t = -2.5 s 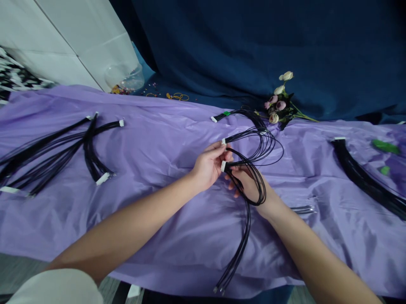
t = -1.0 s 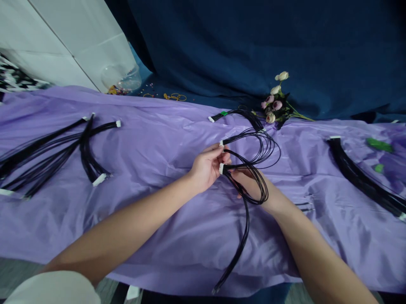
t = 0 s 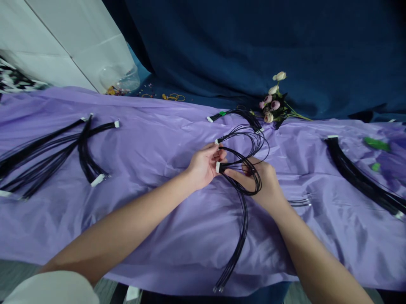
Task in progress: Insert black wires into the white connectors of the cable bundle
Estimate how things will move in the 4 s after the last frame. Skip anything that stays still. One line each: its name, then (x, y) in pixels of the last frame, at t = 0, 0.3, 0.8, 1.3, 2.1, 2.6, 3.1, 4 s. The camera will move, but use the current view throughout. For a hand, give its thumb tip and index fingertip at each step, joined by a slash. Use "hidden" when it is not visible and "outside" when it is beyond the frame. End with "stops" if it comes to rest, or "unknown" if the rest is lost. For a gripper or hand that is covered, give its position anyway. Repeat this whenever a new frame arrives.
black wire bundle with white connectors: (239, 168) (241, 169) (236, 167) (239, 167) (241, 169) (240, 172) (241, 174) (239, 180)
left hand: (220, 145)/(222, 148) (220, 145)/(223, 148) (216, 143)/(218, 147) (218, 144)/(220, 148) (223, 145)/(225, 148) (224, 147)/(227, 150) (226, 149)/(226, 153) (232, 155)/(235, 161)
right hand: (228, 172)/(244, 176) (237, 172)/(246, 170) (306, 167)/(302, 166) (358, 148)/(346, 148) (297, 149)/(297, 151) (295, 141)/(292, 138) (304, 138)/(294, 129) (253, 159)/(253, 159)

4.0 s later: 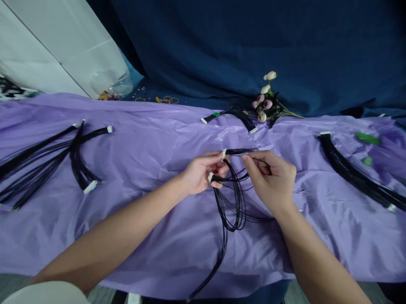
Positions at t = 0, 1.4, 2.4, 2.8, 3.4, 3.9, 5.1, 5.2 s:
black wire bundle with white connectors: (233, 181) (233, 181) (230, 168) (231, 169) (232, 170) (231, 169) (234, 180) (234, 181)
left hand: (225, 157)/(228, 162) (226, 156)/(227, 160) (212, 149)/(216, 150) (213, 150)/(217, 151) (215, 148)/(217, 151) (213, 148)/(216, 150) (224, 153)/(225, 157) (225, 154)/(225, 157)
right hand: (245, 159)/(246, 160) (239, 161)/(240, 156) (224, 173)/(221, 171) (223, 172)/(223, 172) (223, 169)/(224, 170) (226, 182)/(232, 185) (257, 154)/(256, 152) (249, 159)/(247, 159)

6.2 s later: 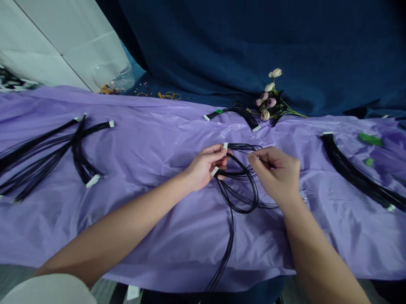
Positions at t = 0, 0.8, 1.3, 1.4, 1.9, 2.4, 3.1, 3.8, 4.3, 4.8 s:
black wire bundle with white connectors: (238, 177) (237, 176) (237, 180) (238, 180) (229, 160) (230, 161) (232, 166) stops
left hand: (230, 151)/(232, 153) (232, 151)/(233, 157) (234, 156)/(232, 162) (234, 156)/(232, 162) (212, 139)/(212, 141) (213, 140)/(214, 142) (215, 142)/(219, 144) stops
right hand: (252, 157)/(252, 161) (247, 158)/(245, 158) (240, 161)/(238, 160) (240, 161)/(238, 159) (236, 175)/(238, 175) (228, 181)/(224, 176) (225, 178)/(222, 174) (227, 173)/(226, 172) (229, 168)/(229, 172) (223, 171)/(226, 171)

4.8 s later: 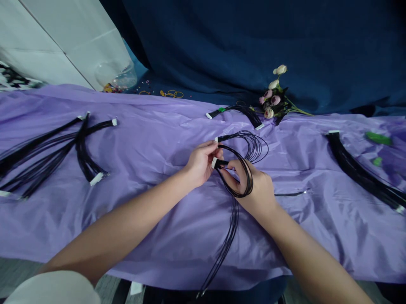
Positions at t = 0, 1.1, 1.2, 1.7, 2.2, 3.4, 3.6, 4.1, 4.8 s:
black wire bundle with white connectors: (237, 165) (236, 168) (235, 167) (238, 170) (239, 174) (239, 176) (239, 176) (240, 180) (238, 169)
left hand: (219, 143)/(222, 145) (223, 141)/(225, 146) (222, 140)/(224, 145) (226, 144)/(228, 148) (235, 149)/(237, 152) (236, 151)/(238, 152) (237, 152)/(237, 154) (239, 157)/(238, 161) (225, 146)/(232, 145)
right hand: (226, 170)/(229, 170) (259, 163)/(257, 165) (283, 153)/(277, 159) (342, 132)/(330, 131) (265, 156)/(263, 154) (252, 162)/(250, 164) (254, 161)/(251, 162) (245, 164)/(242, 160) (249, 158)/(255, 158)

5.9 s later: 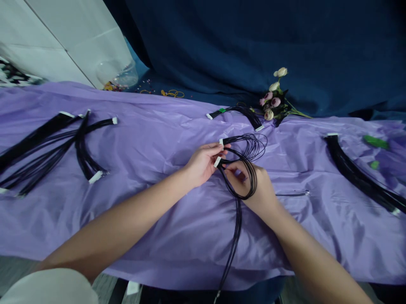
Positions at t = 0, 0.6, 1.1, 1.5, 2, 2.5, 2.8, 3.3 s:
right hand: (229, 172)/(226, 171) (229, 169)/(226, 169) (230, 169)/(228, 171) (229, 167)/(228, 168) (225, 168)/(232, 165) (239, 163)/(247, 160) (295, 140)/(286, 144) (331, 133)/(316, 141)

